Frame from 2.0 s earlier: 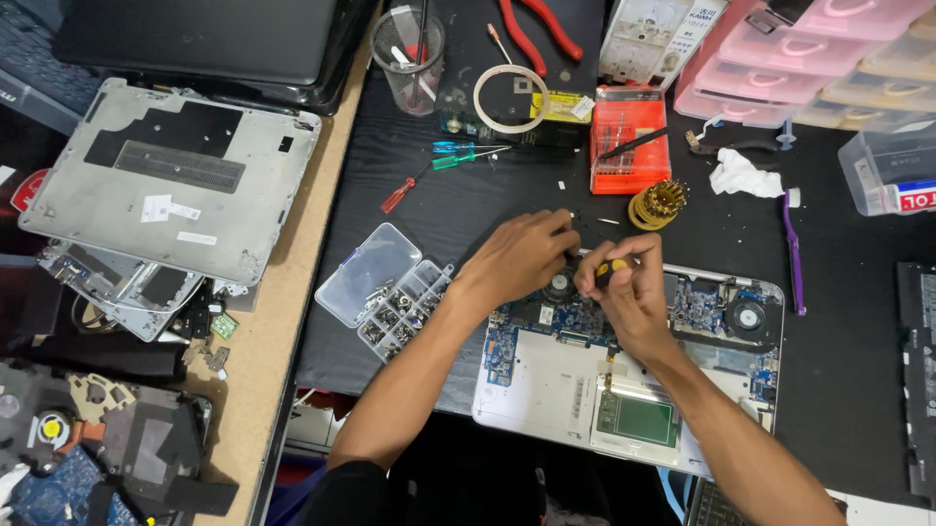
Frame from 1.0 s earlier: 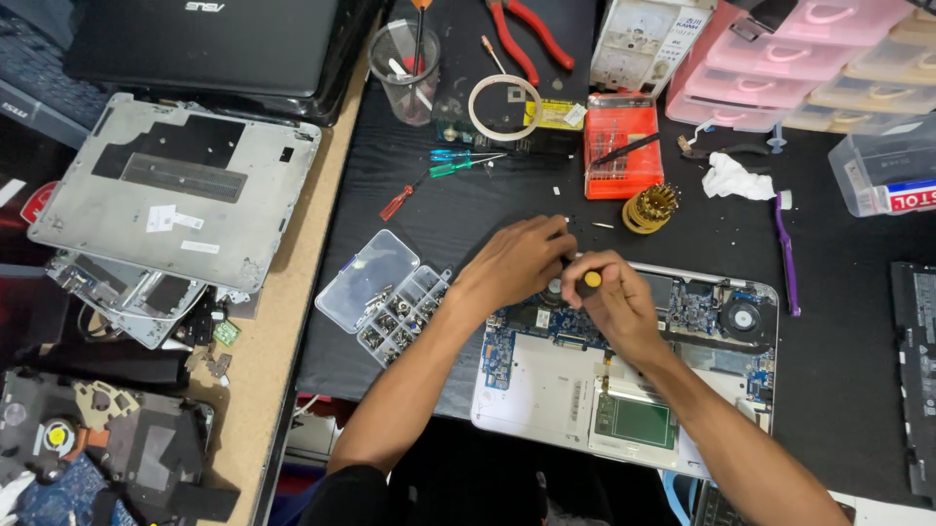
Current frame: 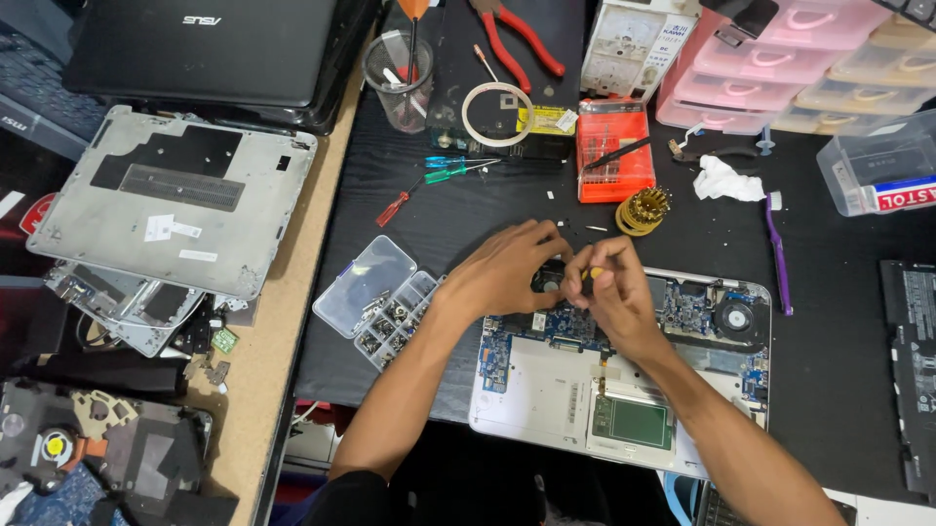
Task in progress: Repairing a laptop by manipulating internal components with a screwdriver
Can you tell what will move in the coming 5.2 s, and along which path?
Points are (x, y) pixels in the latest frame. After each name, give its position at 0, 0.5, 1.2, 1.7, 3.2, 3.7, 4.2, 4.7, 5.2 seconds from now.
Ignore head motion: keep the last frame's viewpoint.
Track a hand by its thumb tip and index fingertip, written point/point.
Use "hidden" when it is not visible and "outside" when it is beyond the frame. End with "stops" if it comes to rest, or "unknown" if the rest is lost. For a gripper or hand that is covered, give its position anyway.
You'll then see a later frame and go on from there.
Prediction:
black and yellow screwdriver: (589, 278) (589, 280) (587, 287) (583, 290) (592, 273) (612, 260) (627, 253) (642, 252) (638, 257)
left hand: (559, 301)/(566, 257) (558, 299)/(568, 258) (553, 301)/(562, 260) (556, 304)/(560, 270) (550, 309)/(562, 267) (554, 302)/(556, 291) (576, 301)/(569, 293) (532, 227)/(529, 221) (548, 236)/(547, 232)
right hand: (610, 272)/(595, 266) (610, 273)/(588, 274) (610, 267)/(578, 285) (605, 268)/(577, 285) (616, 263)/(593, 263) (651, 246)/(622, 243) (676, 237)/(641, 232) (694, 238)/(658, 227) (697, 241)/(658, 230)

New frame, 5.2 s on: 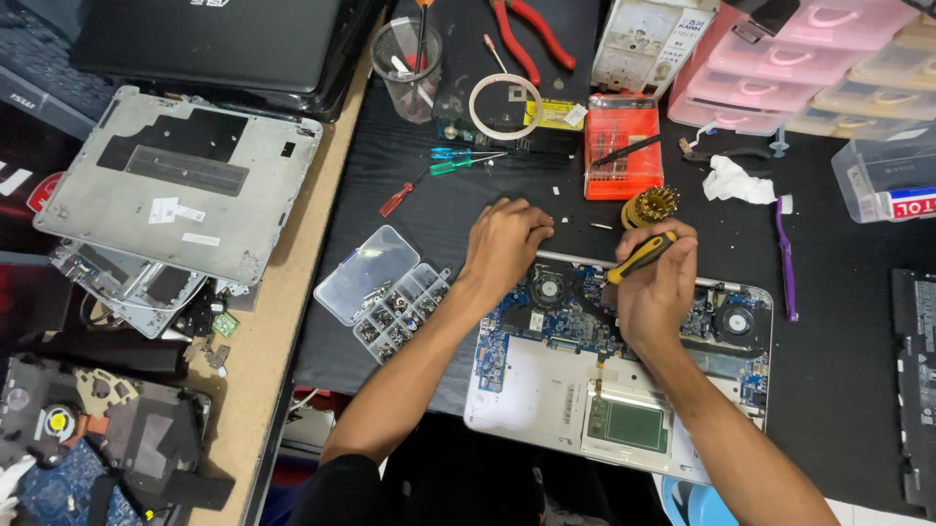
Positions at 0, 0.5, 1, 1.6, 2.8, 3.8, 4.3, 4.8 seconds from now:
black and yellow screwdriver: (639, 257) (642, 257) (603, 269) (578, 277) (556, 291) (569, 283) (570, 286) (570, 275)
left hand: (550, 232)/(549, 228) (537, 228)/(538, 223) (554, 256)/(558, 246) (540, 296)/(554, 262) stops
right hand: (700, 243)/(661, 231) (701, 244)/(662, 230) (648, 256)/(630, 239) (605, 275)/(598, 252) (567, 293)/(553, 279) (599, 267)/(569, 271) (603, 260)/(568, 277) (601, 265)/(566, 260)

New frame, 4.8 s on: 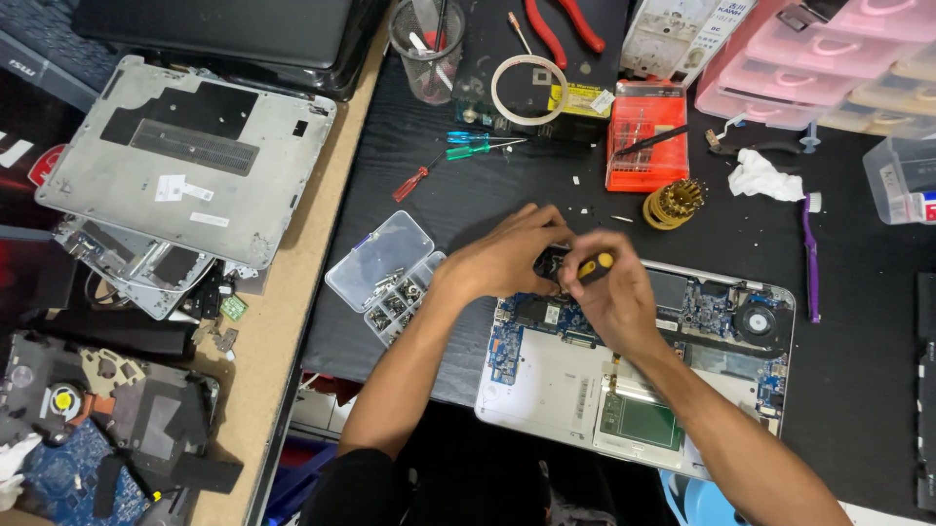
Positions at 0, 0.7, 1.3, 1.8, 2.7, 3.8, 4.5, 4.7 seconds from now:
black and yellow screwdriver: (589, 269) (576, 277) (584, 281) (600, 273) (577, 285) (631, 259) stops
left hand: (553, 296)/(570, 253) (551, 295)/(568, 254) (551, 295)/(557, 277) (551, 295)/(553, 290) (553, 298)/(554, 286) (548, 290)/(564, 280) stops
right hand: (624, 260)/(586, 253) (573, 282)/(591, 251) (586, 283)/(604, 262) (622, 258)/(614, 251) (569, 289)/(586, 261) (645, 259)/(657, 227) stops

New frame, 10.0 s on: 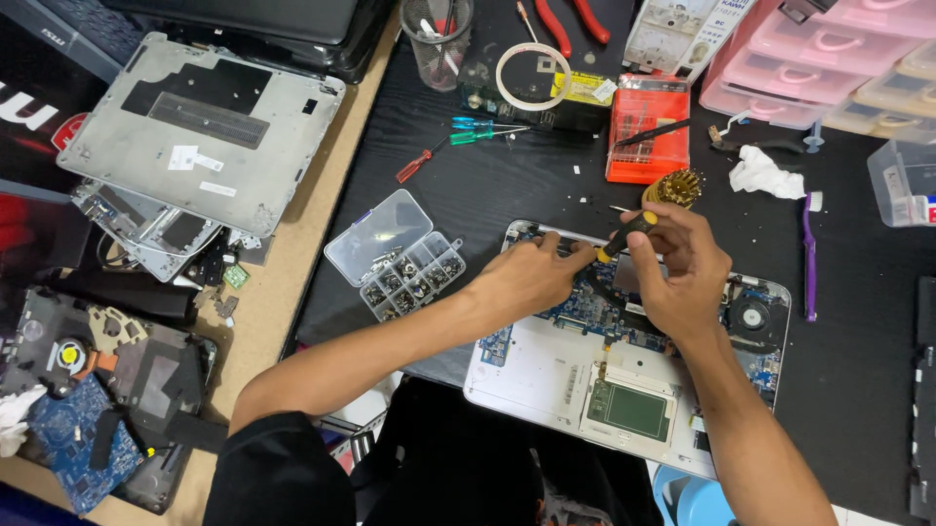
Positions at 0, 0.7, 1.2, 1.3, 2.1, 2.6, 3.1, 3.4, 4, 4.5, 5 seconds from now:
black and yellow screwdriver: (623, 237) (625, 235) (622, 236) (623, 234) (578, 254) (589, 248) (622, 231) (628, 225) (621, 226) (624, 227) (583, 220)
left hand: (560, 270)/(568, 257) (560, 263)/(571, 245) (542, 225)/(532, 217) (540, 222)/(532, 213) (529, 268)/(529, 258) (533, 283)/(535, 262) (543, 243)/(540, 242) (554, 213)/(547, 209) (550, 207)/(547, 203) (527, 221)/(534, 215) (528, 226)/(534, 218)
right hand: (636, 232)/(649, 205) (638, 231)/(654, 202) (634, 232)/(649, 203) (635, 232)/(650, 203) (583, 258)/(599, 226) (598, 248)/(617, 219) (630, 230)/(654, 207) (637, 223)/(664, 202) (632, 221)/(656, 202) (633, 218)/(662, 197) (588, 220)/(611, 197)

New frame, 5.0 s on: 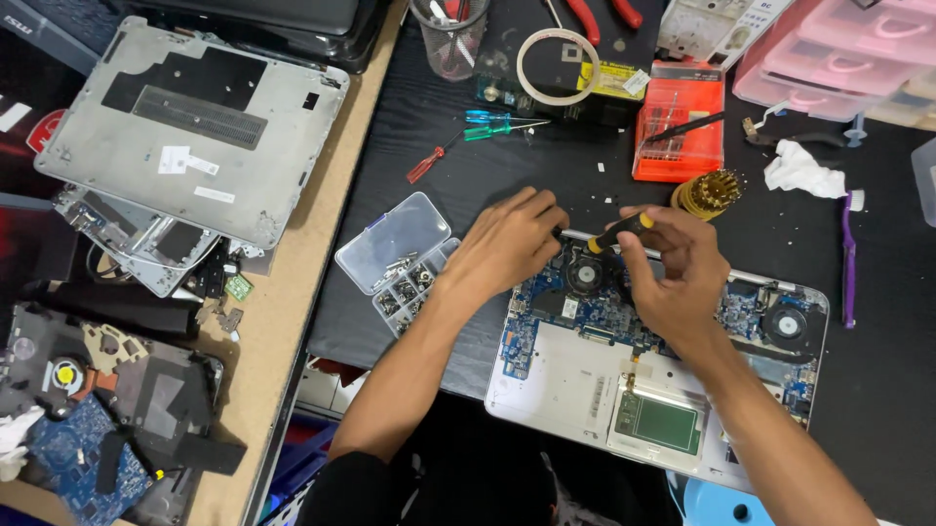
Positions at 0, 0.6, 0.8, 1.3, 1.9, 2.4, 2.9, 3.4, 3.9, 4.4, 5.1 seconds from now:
black and yellow screwdriver: (617, 232) (613, 232) (614, 231) (593, 236) (603, 221) (597, 234) (592, 229) (600, 225) stops
left hand: (551, 234)/(558, 225) (549, 232)/(557, 223) (550, 233)/(557, 224) (549, 234)/(557, 224) (553, 236)/(558, 222) (573, 249)/(567, 230) (570, 245)/(565, 225) (574, 247)/(566, 228) (575, 246)/(566, 226) (577, 248)/(567, 228) (568, 241)/(569, 223)
right hand: (622, 231)/(650, 209) (618, 230)/(643, 207) (618, 229)/(642, 206) (600, 229)/(593, 203) (630, 201)/(602, 203) (632, 208)/(588, 225) (621, 216)/(590, 206) (618, 213)/(607, 208) (625, 210)/(613, 204) (640, 203)/(598, 199) (636, 206)/(605, 197)

